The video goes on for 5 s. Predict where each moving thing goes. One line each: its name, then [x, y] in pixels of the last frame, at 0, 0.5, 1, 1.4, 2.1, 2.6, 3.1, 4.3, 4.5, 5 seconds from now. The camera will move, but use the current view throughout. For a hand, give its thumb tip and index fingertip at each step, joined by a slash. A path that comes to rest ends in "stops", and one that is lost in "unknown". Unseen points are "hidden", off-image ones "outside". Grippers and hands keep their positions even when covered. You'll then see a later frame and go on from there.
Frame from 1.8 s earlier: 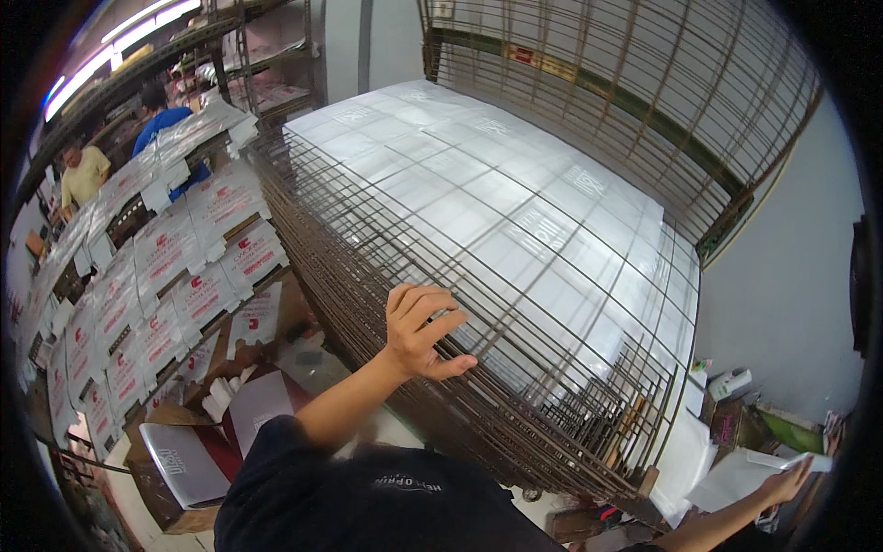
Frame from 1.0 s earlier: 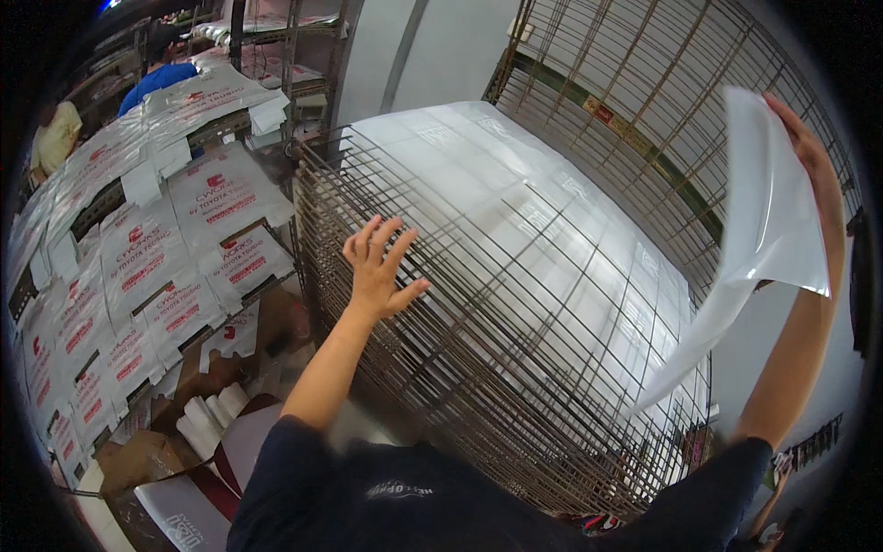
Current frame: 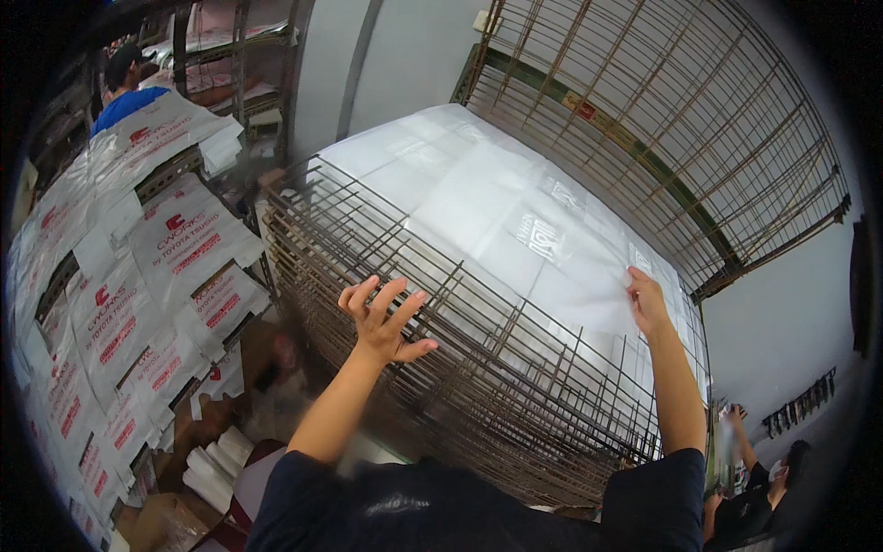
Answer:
left hand: [435, 343]/[421, 294] [432, 347]/[417, 297] [427, 347]/[410, 298] [417, 346]/[397, 296] [411, 340]/[390, 288] [402, 334]/[380, 279] [410, 327]/[393, 273] [578, 430]/[538, 405] [579, 429]/[538, 407] [586, 426]/[542, 407]
right hand: [629, 286]/[628, 266] [622, 300]/[624, 280] [619, 302]/[621, 282] [611, 305]/[616, 285] [624, 294]/[636, 275] [689, 405]/[709, 373] [682, 488]/[695, 483] [672, 495]/[674, 488] stops

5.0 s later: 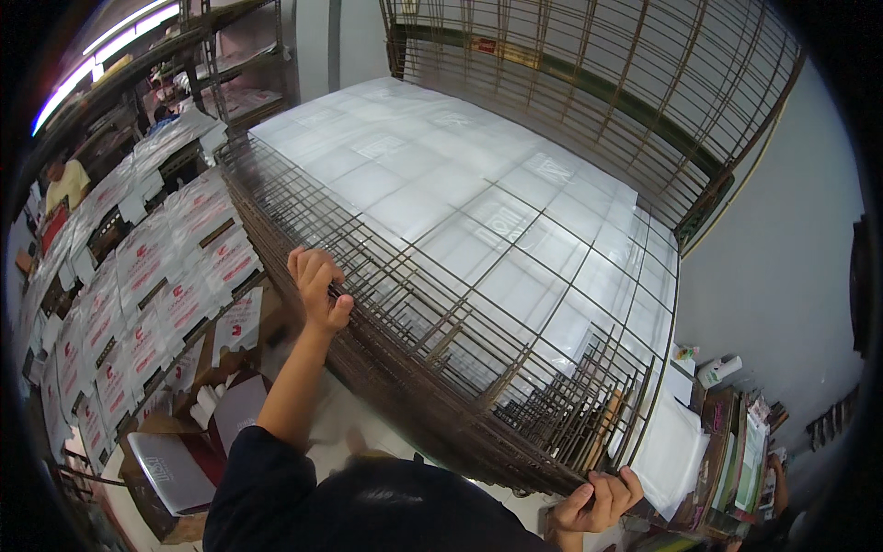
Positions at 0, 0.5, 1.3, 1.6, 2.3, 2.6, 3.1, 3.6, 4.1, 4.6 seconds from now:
left hand: [351, 296]/[336, 282] [356, 294]/[339, 282] [371, 295]/[350, 282] [379, 302]/[359, 283] [386, 323]/[380, 269] [377, 309]/[366, 252] [379, 310]/[366, 253] [384, 309]/[368, 256] stops
right hand: [586, 486]/[590, 478] [592, 483]/[595, 476] [607, 480]/[608, 470] [611, 472]/[608, 472] [606, 468]/[623, 459] [605, 467]/[623, 457] [591, 450]/[611, 439] [548, 421]/[569, 409] [524, 393]/[546, 380] [524, 399]/[549, 388]

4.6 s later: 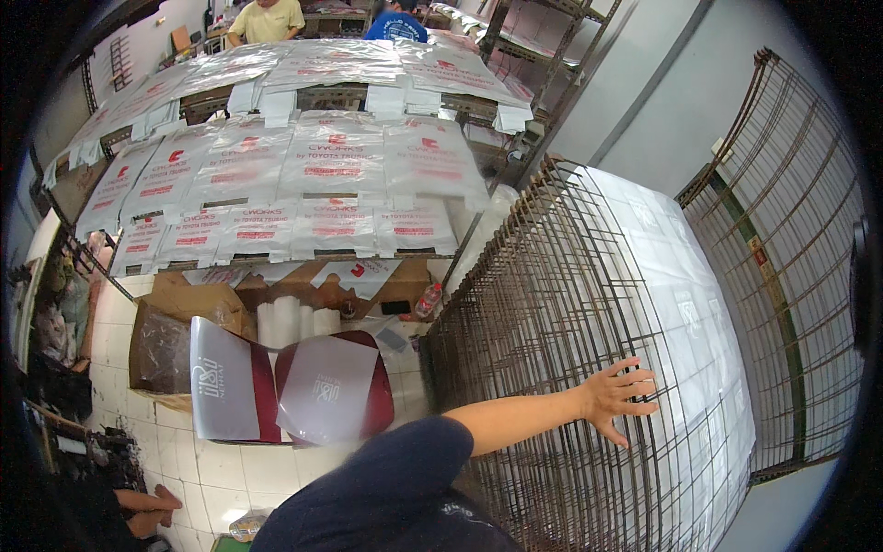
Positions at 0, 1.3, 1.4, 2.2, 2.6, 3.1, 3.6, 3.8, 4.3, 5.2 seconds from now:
left hand: [621, 444]/[654, 408] [622, 446]/[651, 407] [622, 446]/[651, 407] [619, 446]/[646, 407] [609, 432]/[638, 390] [609, 428]/[636, 383] [609, 428]/[638, 384] [610, 428]/[637, 385] [608, 429]/[634, 386] [610, 437]/[635, 395]
right hand: outside/[671, 551] outside outside outside stops

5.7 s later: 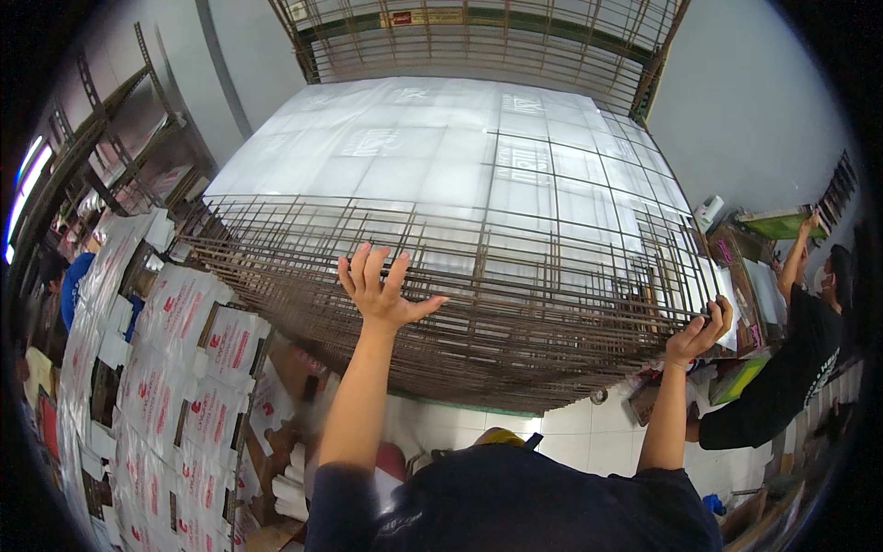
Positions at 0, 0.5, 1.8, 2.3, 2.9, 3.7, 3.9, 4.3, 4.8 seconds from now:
left hand: [445, 296]/[405, 256] [450, 295]/[410, 255] [451, 295]/[413, 264] [458, 294]/[417, 265] [461, 290]/[423, 259] stops
right hand: [703, 316]/[711, 302] [706, 316]/[713, 300] [709, 313]/[717, 297] [712, 313]/[721, 296] [712, 306]/[721, 287] unknown

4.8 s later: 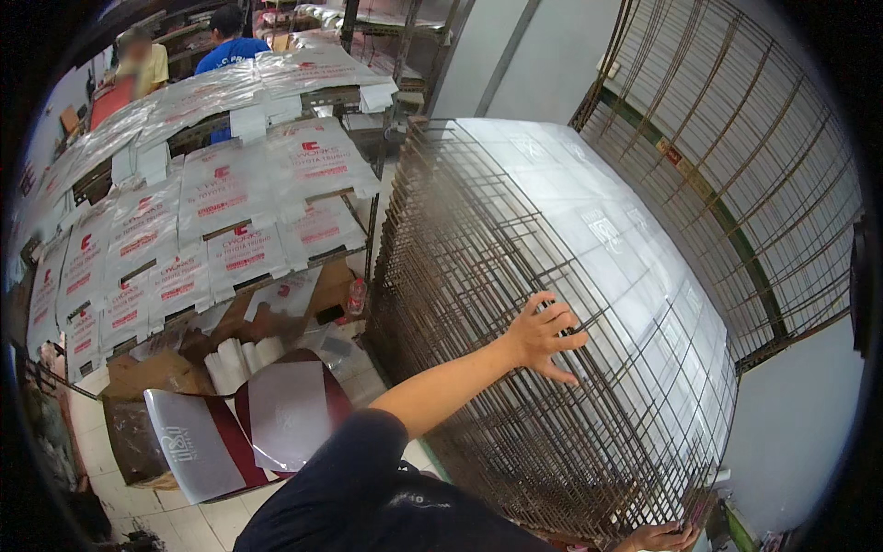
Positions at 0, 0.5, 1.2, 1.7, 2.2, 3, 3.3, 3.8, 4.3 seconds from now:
translucent plastic sheet with white logo: hidden hidden hidden hidden hidden outside outside outside [669, 526]
left hand: [575, 383]/[578, 339] [571, 353]/[574, 322] [558, 319]/[562, 311] [561, 327]/[567, 318] [548, 298]/[546, 268] [579, 317]/[577, 279] [564, 322]/[557, 288] [572, 348]/[561, 330] [565, 338]/[539, 324]
right hand: [680, 519]/[689, 518] [675, 522]/[687, 520] [675, 523]/[687, 522] [675, 526]/[687, 524] [666, 493]/[681, 500] [664, 498]/[679, 505] [661, 501]/[678, 509] [659, 510]/[683, 517] [634, 520]/[636, 524]

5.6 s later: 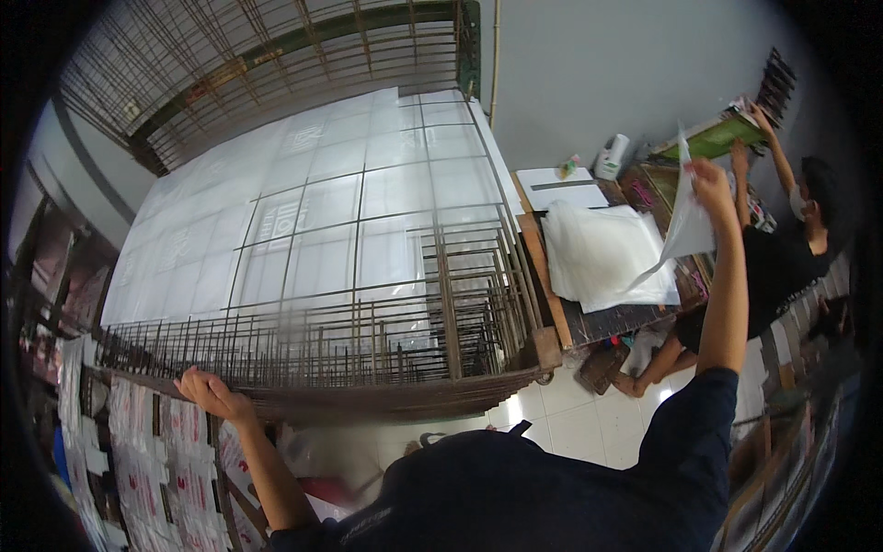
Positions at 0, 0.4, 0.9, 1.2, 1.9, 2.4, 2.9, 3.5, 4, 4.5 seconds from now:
translucent plastic sheet with white logo: [686, 221] [698, 109] [556, 31] [365, 42] [272, 128] [115, 273] [280, 109] [356, 196] [345, 196] [346, 196]
left hand: [210, 374]/[216, 378] [236, 378]/[231, 377] [262, 375]/[241, 370] [267, 374]/[243, 367] [289, 364]/[265, 343] [277, 374]/[259, 356] [272, 372]/[249, 364] [272, 377]/[249, 369] stops
right hand: [695, 182]/[686, 169] outside unknown

